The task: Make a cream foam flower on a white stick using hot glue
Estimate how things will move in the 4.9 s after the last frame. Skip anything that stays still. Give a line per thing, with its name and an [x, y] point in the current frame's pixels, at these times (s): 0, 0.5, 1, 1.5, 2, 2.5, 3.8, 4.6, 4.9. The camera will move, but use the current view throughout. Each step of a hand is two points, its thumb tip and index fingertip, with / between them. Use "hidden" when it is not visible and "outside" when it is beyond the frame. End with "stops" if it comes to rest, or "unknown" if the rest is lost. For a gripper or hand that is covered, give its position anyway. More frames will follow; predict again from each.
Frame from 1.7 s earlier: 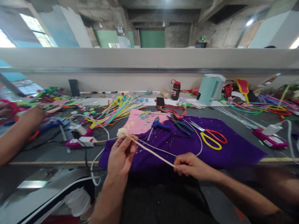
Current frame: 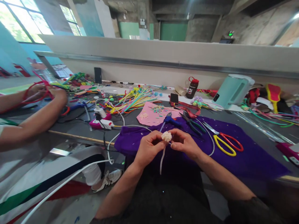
cream flower on white stick: [166, 137] [173, 141] [175, 143] [175, 143] [173, 143] [173, 143] [183, 100] stops
left hand: [168, 142]/[167, 142] [170, 146]/[171, 146] [169, 147]/[171, 147] [168, 147]/[170, 146] [168, 148]/[169, 147] [167, 148]/[168, 147] [172, 128]/[172, 126] [167, 106]/[166, 108] [167, 110]/[166, 111]
right hand: [170, 147]/[166, 136] [171, 149]/[168, 138] [173, 150]/[170, 139] [173, 149]/[171, 140] [171, 152]/[169, 136] [171, 149]/[168, 140] [189, 112]/[189, 114] [187, 105]/[186, 106] [188, 104]/[187, 104]

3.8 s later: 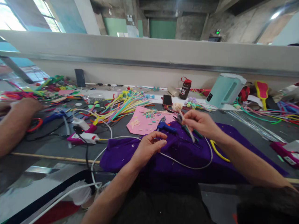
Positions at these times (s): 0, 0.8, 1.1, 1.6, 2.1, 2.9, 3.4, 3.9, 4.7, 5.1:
cream flower on white stick: [177, 108] [173, 105] [175, 103] [178, 117] [182, 107] [180, 110] [180, 115] [184, 100] [177, 104] [176, 105]
white charging cable: [175, 161] [175, 161] [175, 161] [175, 161] [175, 161] [175, 161] [166, 157] [167, 158] [166, 118] [162, 121]
left hand: [167, 142]/[167, 139] [160, 113]/[159, 114] [160, 117]/[160, 118] [162, 119]/[162, 120] [162, 119]/[163, 121] [161, 118]/[162, 119] [157, 146]/[160, 144] [155, 149]/[157, 151] [143, 106]/[143, 107] [139, 104]/[137, 105]
right hand: [184, 122]/[185, 123] [181, 108]/[181, 109] [183, 107]/[182, 108] [183, 117]/[186, 117] [190, 108]/[191, 108] [183, 110]/[184, 110] [186, 116]/[186, 115] [184, 109]/[188, 111] [184, 107]/[186, 107] [183, 107]/[184, 107]

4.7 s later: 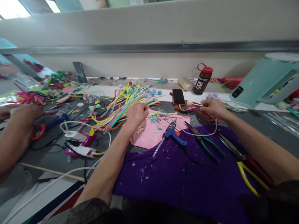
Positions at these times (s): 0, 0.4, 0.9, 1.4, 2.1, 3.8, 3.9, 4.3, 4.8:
cream flower on white stick: [190, 103] [189, 106] [194, 135] [193, 111] [200, 102] hidden [176, 67] [174, 70] [174, 71]
black smartphone with red lanyard: [178, 96] [178, 96] [178, 96] [178, 96] [178, 96] hidden [172, 68] [171, 70] [172, 71]
white charging cable: [175, 124] [170, 127] [169, 132] [169, 128] [175, 111] [160, 104] [160, 105] [156, 105] [156, 105]
left hand: [145, 110]/[146, 110] [141, 105]/[140, 106] [138, 105]/[139, 102] [142, 102]/[142, 100] [141, 101]/[140, 103] [144, 104]/[143, 106] stops
right hand: [200, 108]/[202, 108] [200, 109]/[200, 107] [197, 132]/[195, 131] [200, 116]/[203, 117] [206, 102]/[207, 98] unknown

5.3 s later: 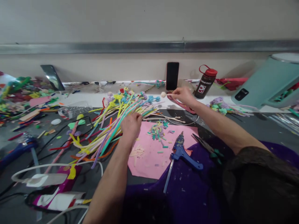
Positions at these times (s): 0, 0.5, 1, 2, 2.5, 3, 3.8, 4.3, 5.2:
cream flower on white stick: [164, 95] [177, 122] [179, 108] [185, 128] [186, 127] hidden hidden hidden [185, 129]
white charging cable: [161, 117] [163, 117] [162, 110] [170, 115] [125, 150] stops
pair of cream pipe cleaner sticks: [171, 119] [171, 119] [171, 119] [171, 119] [171, 119] [171, 119] [171, 119] [171, 119] [177, 102]
left hand: [141, 117]/[141, 117] [142, 115]/[142, 115] [140, 117]/[139, 116] [159, 117]/[156, 113] [177, 156]/[174, 153] [156, 159]/[157, 156] [142, 158]/[144, 155] [144, 158]/[146, 156] [147, 159]/[149, 157]
right hand: [172, 97]/[173, 96] [190, 126]/[190, 126] [185, 110]/[185, 110] [198, 122]/[195, 122] [193, 124]/[186, 122] [174, 132]/[172, 132] [168, 147]/[167, 145] [162, 144]/[161, 143] [178, 114]/[175, 113]

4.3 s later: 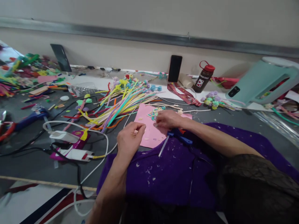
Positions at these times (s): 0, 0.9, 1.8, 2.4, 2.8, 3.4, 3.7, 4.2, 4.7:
cream flower on white stick: hidden [180, 112] [178, 108] [173, 102] [169, 115] [170, 114] [168, 108] [138, 118] [137, 121]
pair of cream pipe cleaner sticks: [169, 107] [175, 89] [183, 138] stops
left hand: [144, 128]/[145, 128] [146, 129]/[147, 129] [151, 131]/[151, 132] [151, 132]/[152, 132] [151, 132]/[152, 133] [151, 132]/[151, 132] [148, 129]/[149, 129] [141, 127]/[142, 125] [140, 128]/[140, 124]
right hand: [159, 124]/[158, 123] [175, 98]/[173, 99] [184, 109]/[182, 110] [178, 105]/[176, 106] [176, 111]/[175, 111] [176, 112]/[175, 113] [175, 108]/[173, 110] [144, 129]/[148, 135] [141, 133]/[143, 138]

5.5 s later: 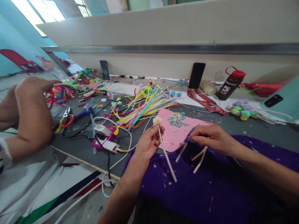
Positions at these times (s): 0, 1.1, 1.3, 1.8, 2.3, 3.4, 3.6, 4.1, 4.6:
cream flower on white stick: [157, 121] [166, 124] [162, 123] [164, 120] [167, 122] [164, 121] stops
pair of cream pipe cleaner sticks: [201, 156] [201, 156] [201, 156] [201, 156] [201, 156] [203, 148] [196, 131] [188, 125] [189, 127]
blue hot glue gun: [194, 137] [194, 137] [194, 137] [194, 137] [194, 137] [194, 137] [194, 137] [194, 137] [216, 127]
left hand: [159, 128]/[161, 127] [168, 131]/[168, 131] [167, 129]/[168, 130] [167, 128]/[167, 128] [170, 129]/[170, 129] [168, 129]/[168, 130] stops
right hand: [194, 140]/[190, 143] [168, 144]/[171, 149] [188, 134]/[185, 136] [261, 149]/[255, 149] [224, 148]/[220, 147] [209, 136]/[203, 134] [209, 130]/[206, 129] [201, 127]/[200, 126] [213, 136]/[210, 128]

